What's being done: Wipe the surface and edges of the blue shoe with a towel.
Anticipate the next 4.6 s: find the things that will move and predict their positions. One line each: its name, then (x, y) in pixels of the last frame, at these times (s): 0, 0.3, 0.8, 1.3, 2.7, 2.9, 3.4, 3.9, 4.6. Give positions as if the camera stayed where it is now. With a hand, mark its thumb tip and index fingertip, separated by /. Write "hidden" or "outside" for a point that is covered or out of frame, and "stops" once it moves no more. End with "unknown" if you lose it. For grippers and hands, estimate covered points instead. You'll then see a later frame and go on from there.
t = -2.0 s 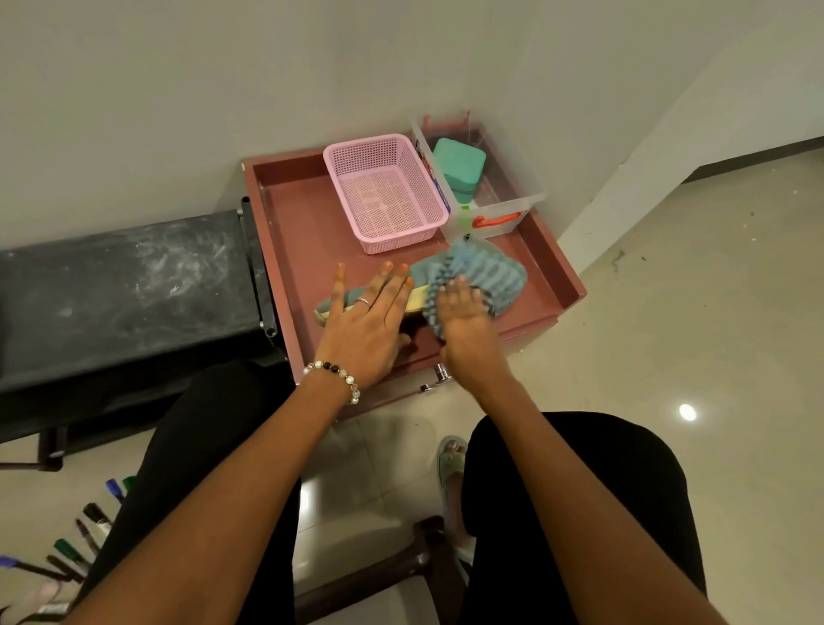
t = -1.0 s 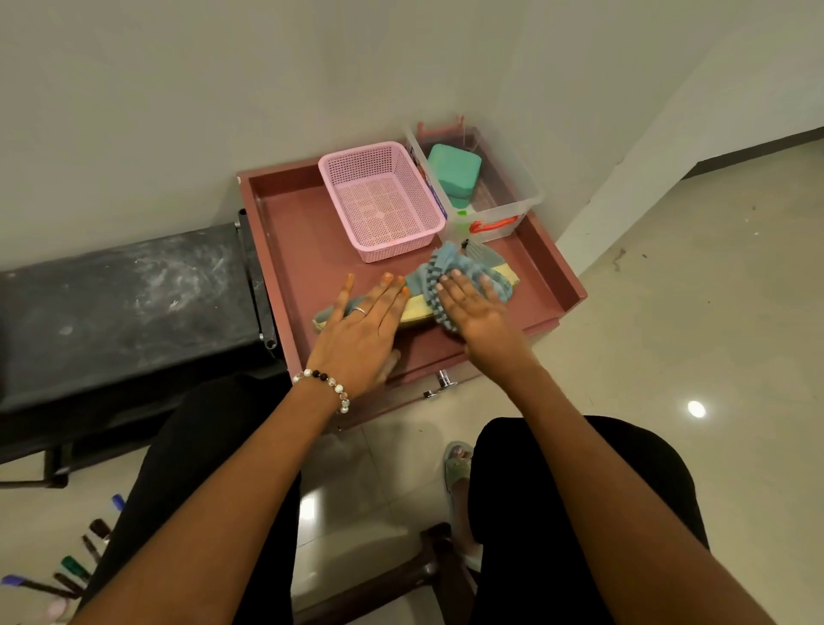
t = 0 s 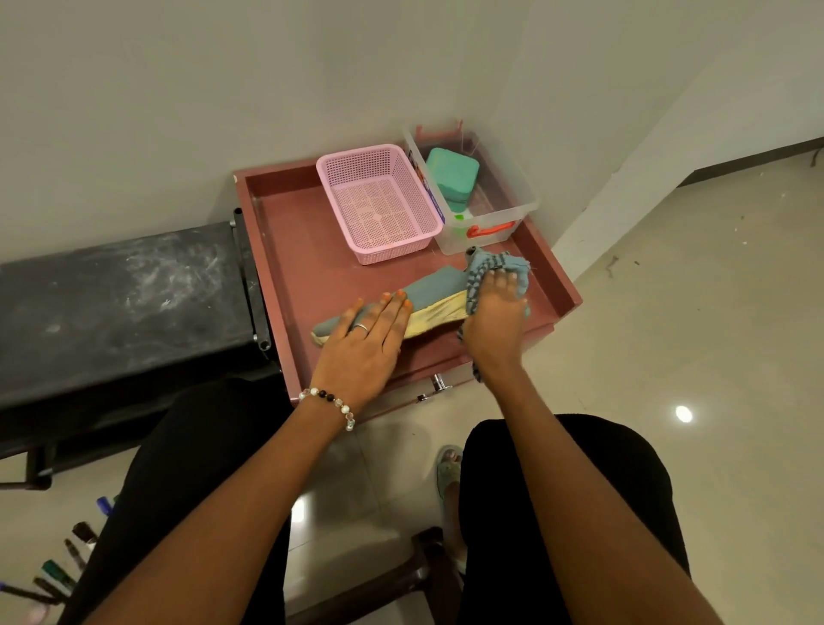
grey-blue slip-on shoe: (417, 304) (414, 300) (417, 309) (404, 331) (431, 319) (395, 327) (407, 322) (385, 301) (375, 311)
blue striped towel: (497, 276) (425, 347) (523, 335) (439, 278) (389, 326) (442, 335) (558, 301) (539, 289) (484, 299)
left hand: (387, 335)/(400, 301) (384, 326)/(398, 294) (377, 329)/(399, 306) (332, 345)/(318, 294) (321, 355)/(317, 307) (336, 349)/(329, 305) (430, 363)/(453, 310) (397, 326)/(419, 318) (379, 312)/(369, 301)
right hand: (481, 314)/(497, 267) (444, 329)/(426, 302) (565, 331)/(546, 314) (430, 313)/(420, 275) (385, 359)/(350, 339) (456, 336)/(423, 325) (596, 295)/(591, 265) (570, 276)/(578, 247) (407, 325)/(417, 304)

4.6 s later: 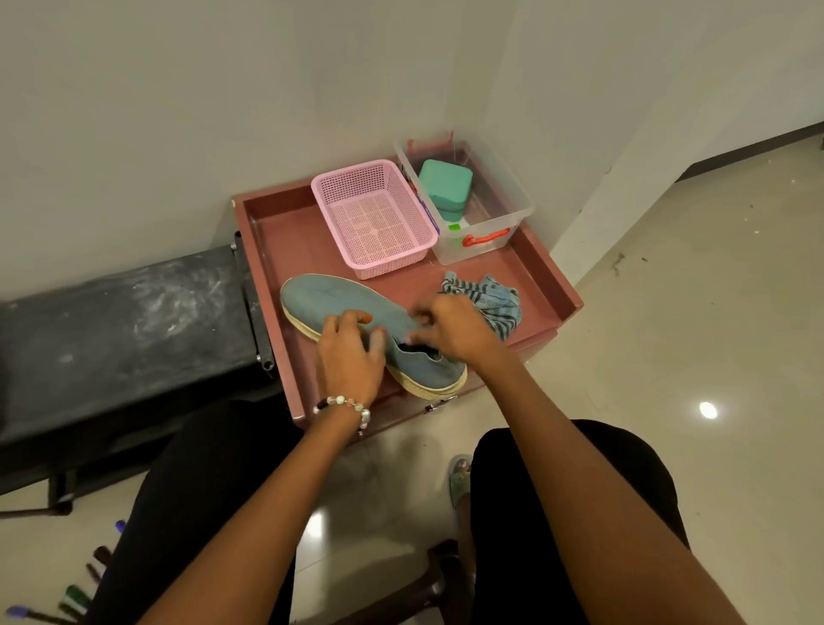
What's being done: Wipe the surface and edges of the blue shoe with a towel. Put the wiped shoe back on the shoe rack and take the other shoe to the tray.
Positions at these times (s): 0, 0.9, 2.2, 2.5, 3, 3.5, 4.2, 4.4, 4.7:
grey-blue slip-on shoe: (373, 326) (343, 382) (59, 350) stops
blue slip-on shoe: outside outside outside outside outside (369, 330) (373, 334) (375, 338) (382, 336)
blue striped towel: (487, 302) (487, 302) (487, 302) (487, 302) (487, 302) (487, 302) (473, 311) (479, 312) (494, 363)
left hand: (376, 327)/(366, 317) (287, 394)/(263, 349) outside outside outside (298, 354)/(287, 389) (308, 351)/(317, 361) (308, 350)/(318, 358) (317, 336)/(324, 339)
right hand: (405, 338)/(415, 316) (380, 363)/(397, 394) outside outside outside (384, 358)/(387, 366) (453, 335)/(470, 318) (451, 364)/(460, 328) (494, 340)/(513, 353)

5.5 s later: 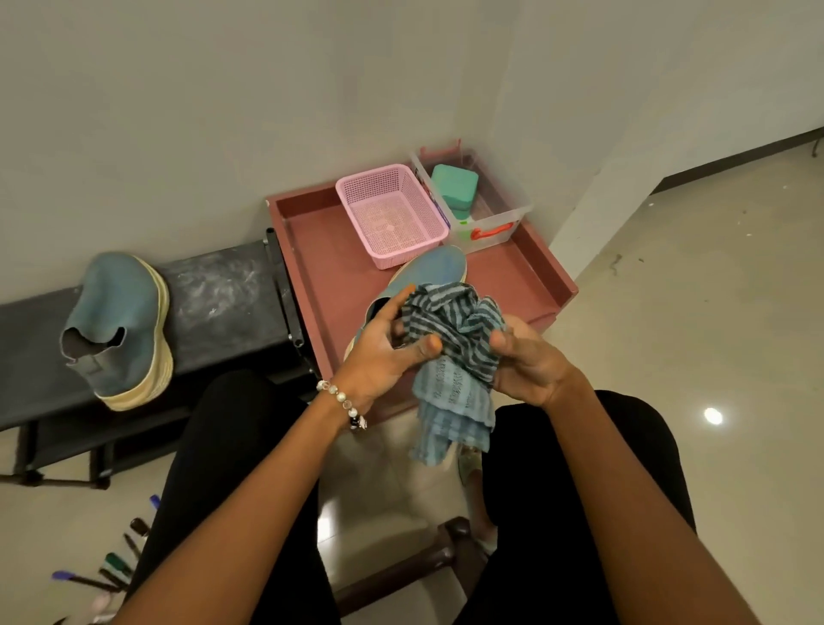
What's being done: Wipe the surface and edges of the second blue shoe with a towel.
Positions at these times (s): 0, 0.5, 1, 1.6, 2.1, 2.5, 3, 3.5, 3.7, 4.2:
blue slip-on shoe: (409, 281) (409, 281) (409, 281) (407, 302) (401, 301) (392, 302) (373, 301) stops
blue striped towel: (453, 354) (442, 361) (501, 361) (409, 332) (401, 338) (426, 344) (387, 349) (391, 347) (395, 337) (390, 338)
left hand: (450, 343)/(423, 292) (403, 300)/(418, 315) (394, 358)/(375, 324) (380, 345)/(357, 296) (357, 366)/(374, 322) (347, 370)/(356, 318) (363, 375)/(352, 322) (364, 371)/(357, 320) stops
right hand: (477, 337)/(434, 324) (460, 326)/(443, 351) (489, 334)/(492, 334) (396, 369)/(402, 335) (418, 378)/(391, 340) (451, 355)/(425, 338) (386, 393)/(376, 350) (373, 382)/(372, 347) (371, 371)/(367, 344) (370, 381)/(367, 347)

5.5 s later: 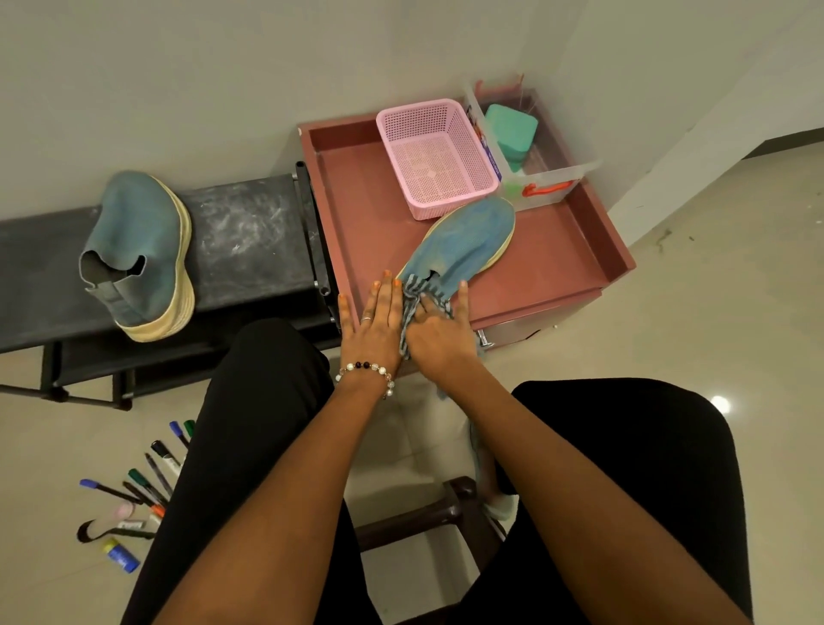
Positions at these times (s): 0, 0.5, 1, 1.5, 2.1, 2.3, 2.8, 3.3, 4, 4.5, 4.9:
blue striped towel: (424, 304) (422, 302) (491, 364) (473, 290) (445, 301) (434, 301) (436, 302) (435, 300) (429, 321) (482, 340) (433, 310)
left hand: (394, 325)/(390, 274) (394, 327)/(392, 274) (396, 336)/(389, 274) (399, 329)/(414, 284) (398, 322)/(401, 278) (398, 325)/(401, 278) (399, 319)/(399, 277) (393, 320)/(399, 276) (376, 354)/(400, 282) (373, 333)/(402, 273) (373, 318)/(390, 271)
right hand: (402, 339)/(402, 308) (403, 338)/(401, 305) (507, 337)/(486, 333) (462, 290)/(461, 262) (415, 317)/(418, 309) (420, 319)/(417, 309) (411, 321)/(408, 310) (414, 321)/(410, 308) (430, 343)/(416, 329) (500, 316)/(483, 309) (421, 350)/(412, 317)

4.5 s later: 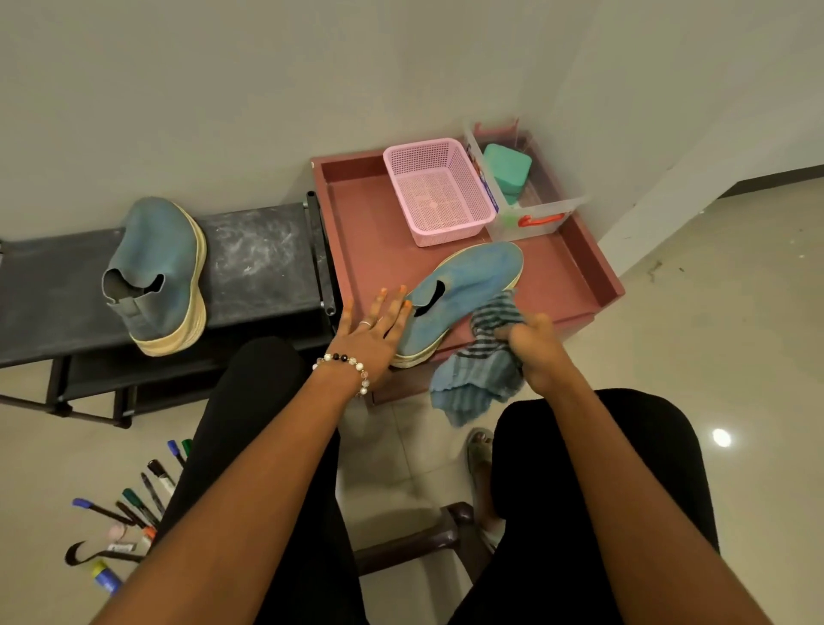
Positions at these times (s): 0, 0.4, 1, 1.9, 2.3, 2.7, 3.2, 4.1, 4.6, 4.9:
blue striped towel: (480, 358) (434, 330) (433, 329) (438, 328) (442, 330) (464, 327) (445, 329) (480, 354) (436, 343) (431, 340)
left hand: (376, 351)/(405, 295) (376, 336)/(394, 292) (378, 334)/(395, 291) (378, 334)/(395, 292) (378, 335)/(394, 292) (379, 333)/(395, 292) (376, 337)/(394, 291) (407, 340)/(415, 312) (393, 344)/(407, 305) (391, 344)/(402, 305)
right hand: (497, 336)/(481, 329) (421, 369)/(413, 337) (427, 362)/(425, 356) (420, 351)/(414, 339) (416, 349)/(417, 340) (431, 336)/(431, 332) (419, 348)/(417, 338) (487, 311)/(484, 313) (434, 361)/(423, 325) (431, 346)/(424, 324)

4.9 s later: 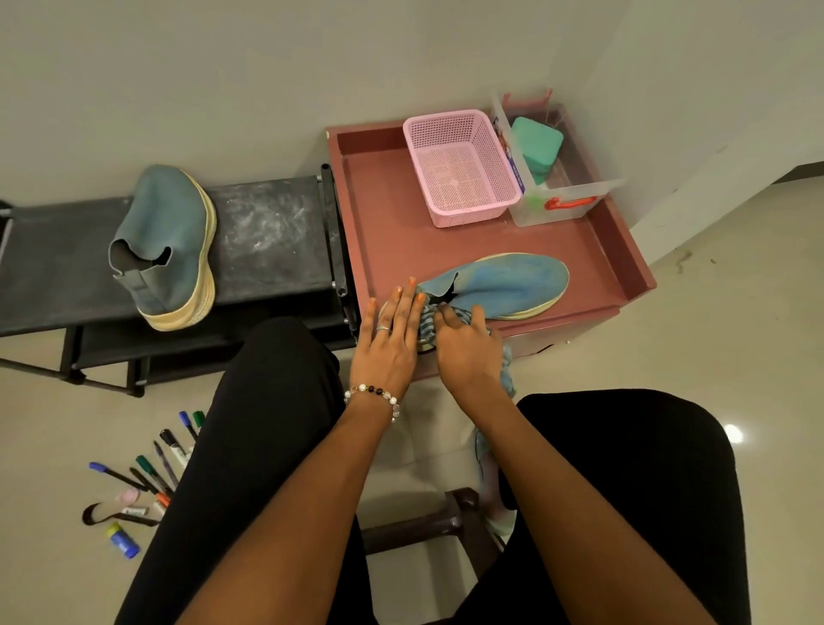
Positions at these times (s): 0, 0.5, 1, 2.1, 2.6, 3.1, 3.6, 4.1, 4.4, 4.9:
blue slip-on shoe: (479, 290) (480, 294) (480, 293) (481, 301) (484, 304) stops
blue striped towel: (445, 327) (447, 331) (466, 331) (491, 326) (443, 340) (437, 347) (425, 361) (430, 358) (439, 333) (439, 335)
left hand: (403, 330)/(417, 289) (401, 330)/(411, 286) (392, 335)/(409, 287) (386, 336)/(412, 280) (401, 342)/(402, 285) (422, 341)/(410, 287) (413, 336)/(410, 289) (413, 338)/(413, 289) (407, 336)/(410, 284) (403, 332)/(408, 284)
right hand: (445, 334)/(439, 310) (434, 336)/(431, 327) (447, 331)/(445, 325) (505, 335)/(497, 312) (435, 356)/(420, 325) (434, 350)/(418, 329) (422, 345)/(421, 338) (430, 348)/(425, 334) (440, 335)/(440, 322) (434, 335)/(432, 322)

